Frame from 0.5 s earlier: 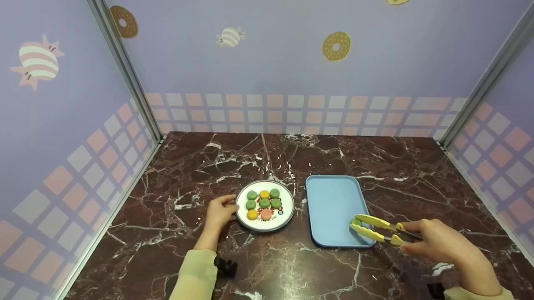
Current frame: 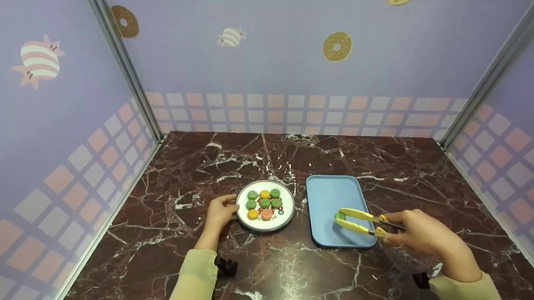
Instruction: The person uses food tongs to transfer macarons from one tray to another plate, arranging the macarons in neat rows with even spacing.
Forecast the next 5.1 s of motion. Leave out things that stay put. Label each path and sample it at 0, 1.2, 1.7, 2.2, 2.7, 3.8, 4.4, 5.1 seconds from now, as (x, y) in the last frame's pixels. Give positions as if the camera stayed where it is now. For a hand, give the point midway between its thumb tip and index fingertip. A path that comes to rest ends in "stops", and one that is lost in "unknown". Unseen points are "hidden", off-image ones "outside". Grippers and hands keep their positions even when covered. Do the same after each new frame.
yellow-tipped food tongs: (377, 226) (321, 211) (309, 211) (310, 211) (319, 211) (394, 198) (409, 208) (409, 213)
green macaron: (340, 217) (289, 209) (278, 212) stops
right hand: (377, 225) (321, 212) (311, 213) (310, 213) (319, 211) (389, 196) (408, 206) (406, 210)

